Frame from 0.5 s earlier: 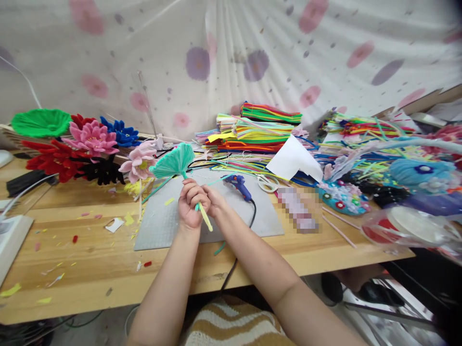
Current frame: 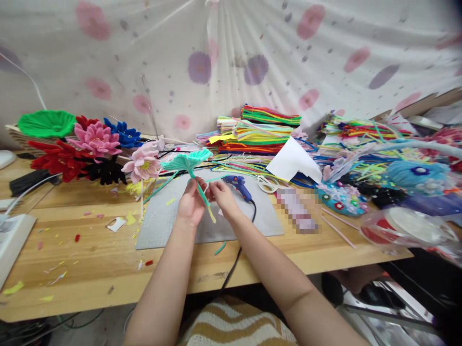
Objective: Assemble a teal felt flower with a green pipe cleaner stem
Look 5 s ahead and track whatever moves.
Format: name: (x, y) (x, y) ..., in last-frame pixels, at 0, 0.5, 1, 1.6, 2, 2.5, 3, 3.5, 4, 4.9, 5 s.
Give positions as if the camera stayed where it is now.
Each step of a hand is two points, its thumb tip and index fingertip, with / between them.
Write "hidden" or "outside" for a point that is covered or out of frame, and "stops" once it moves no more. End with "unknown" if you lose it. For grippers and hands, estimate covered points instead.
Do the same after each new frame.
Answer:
teal flower with pipe cleaner stem: (187, 161) (190, 163) (186, 179) (184, 187) (182, 192) (180, 200) (173, 209) (170, 201) (170, 221) (174, 218) (177, 217)
left hand: (196, 178)/(198, 180) (195, 186)/(198, 191) (153, 179)/(152, 193) (198, 178)/(205, 161) (190, 176)/(190, 161) (186, 188)/(184, 167) (191, 199)/(201, 161) (180, 184)/(179, 169) (190, 207)/(188, 204) (192, 202)/(193, 202) (196, 201)/(196, 201)
right hand: (207, 184)/(207, 190) (207, 181)/(205, 186) (210, 180)/(211, 185) (208, 176)/(211, 178) (199, 167)/(198, 165) (194, 184)/(193, 186) (201, 175)/(200, 176) (195, 197)/(196, 202) (196, 180)/(197, 181) (199, 180)/(199, 182) (200, 181)/(202, 184)

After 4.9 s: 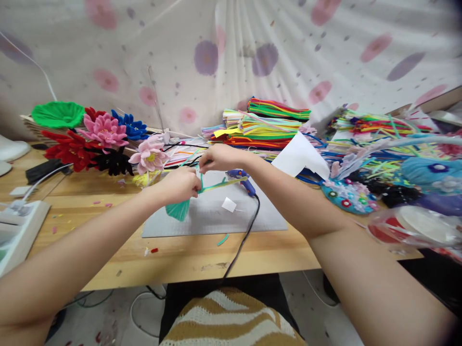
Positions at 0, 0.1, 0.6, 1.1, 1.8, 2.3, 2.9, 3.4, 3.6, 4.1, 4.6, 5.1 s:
teal flower with pipe cleaner stem: (178, 209) (182, 208) (179, 207) (180, 206) (172, 209) (173, 209) (170, 210) (170, 209) (173, 214) (179, 210) (186, 211) (194, 216)
left hand: (196, 193)/(197, 194) (200, 193)/(200, 193) (193, 189)/(194, 185) (195, 188)/(200, 182) (188, 191)/(189, 191) (189, 189)/(187, 194) (186, 189)/(184, 193) (182, 188)/(181, 191) (188, 192)/(186, 197) (188, 189)/(183, 194) (199, 188)/(198, 194) (207, 194)/(204, 199)
right hand: (204, 172)/(204, 174) (204, 174)/(206, 177) (207, 189)/(206, 195) (203, 194)/(206, 201) (202, 189)/(203, 195) (198, 178)/(201, 182) (195, 173)/(200, 179) (196, 191)/(199, 196) (197, 177)/(200, 182) (200, 199)/(200, 205) (204, 181)/(203, 187) (197, 184)/(203, 185)

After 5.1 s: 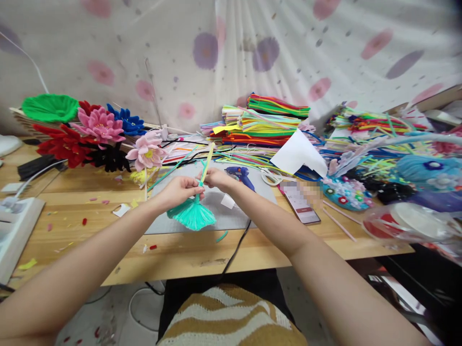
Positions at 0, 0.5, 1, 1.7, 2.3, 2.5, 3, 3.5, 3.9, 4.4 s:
teal flower with pipe cleaner stem: (193, 213) (192, 211) (183, 211) (178, 215) (178, 219) (173, 178) (164, 187) (168, 174) (168, 172) (170, 164)
left hand: (206, 191)/(203, 196) (203, 188)/(200, 193) (195, 188)/(192, 192) (193, 191)/(190, 194) (193, 195)/(193, 195) (196, 196)/(196, 200) (189, 193)/(190, 196) (193, 186)/(196, 188) (199, 185)/(197, 186) (198, 180)/(194, 183)
right hand: (196, 181)/(202, 182) (200, 186)/(202, 189) (201, 177)/(203, 182) (200, 180)/(205, 184) (201, 188)/(207, 193) (203, 185)/(209, 189) (199, 189)/(203, 196) (200, 177)/(202, 184) (200, 173)/(200, 179) (194, 180)/(197, 188)

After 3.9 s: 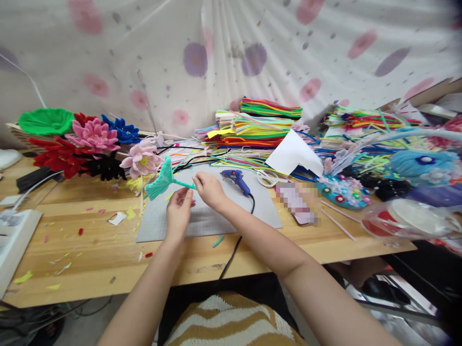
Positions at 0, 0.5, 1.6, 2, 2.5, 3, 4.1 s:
teal flower with pipe cleaner stem: (162, 179) (163, 171) (168, 172) (173, 171) stops
left hand: (192, 191)/(191, 192) (191, 185)/(188, 189) (196, 182)/(192, 185) (198, 182)/(194, 186) (199, 185)/(194, 187) stops
right hand: (194, 179)/(195, 185) (189, 186)/(191, 193) (197, 195)/(195, 188) (201, 189)/(199, 190) (199, 190)/(201, 192) (202, 193)/(200, 193) (200, 194)/(201, 194)

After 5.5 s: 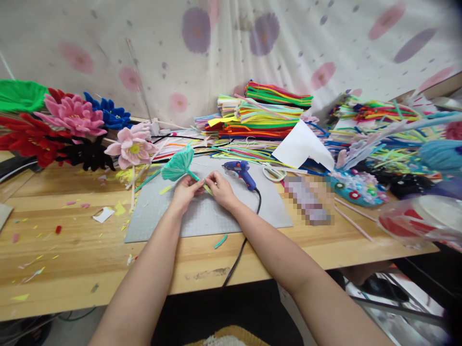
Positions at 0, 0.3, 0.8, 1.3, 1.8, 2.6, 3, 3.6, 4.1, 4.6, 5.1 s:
teal flower with pipe cleaner stem: (179, 164) (179, 166) (176, 167) (167, 167) (173, 168) (169, 167) (163, 167) (167, 166) (178, 163) stops
left hand: (207, 180)/(200, 183) (208, 181)/(202, 182) (206, 180)/(200, 182) (198, 177)/(193, 179) (200, 179)/(196, 182) (198, 177)/(194, 179) (195, 175)/(190, 178) (199, 177)/(195, 179) (207, 180)/(202, 182) (207, 178)/(202, 174) (208, 180)/(202, 176)
right hand: (206, 180)/(206, 183) (207, 179)/(207, 180) (208, 177)/(207, 180) (244, 186)/(254, 187) (234, 176)/(236, 180) (235, 174)/(240, 177) (245, 180)/(259, 175) (244, 182)/(256, 176) (211, 187)/(206, 196) (210, 189)/(208, 194) (210, 186)/(210, 192)

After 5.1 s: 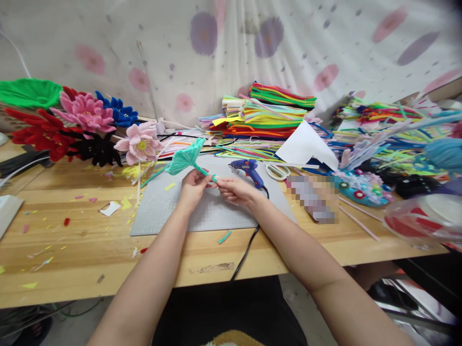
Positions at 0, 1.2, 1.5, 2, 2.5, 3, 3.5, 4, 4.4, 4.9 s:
teal flower with pipe cleaner stem: (186, 159) (180, 163) (179, 165) (184, 162) (182, 165) (185, 167) (181, 167) stops
blue hot glue gun: (247, 169) (247, 169) (247, 169) (247, 169) (247, 169) (247, 169) (247, 169) (245, 167) (233, 174) (231, 176)
left hand: (213, 175)/(207, 172) (213, 175)/(206, 171) (211, 175)/(204, 172) (216, 177)/(207, 173) (212, 173)/(207, 172) (212, 174)/(210, 179) (206, 172)/(204, 177) (203, 173)/(201, 176) stops
right hand: (215, 181)/(214, 188) (217, 181)/(214, 186) (218, 183)/(213, 182) (218, 181)/(218, 186) (219, 179)/(216, 181) (212, 180)/(215, 185) (243, 183)/(251, 185) (240, 173)/(243, 171) (229, 180)/(230, 179) (226, 184)/(225, 179)

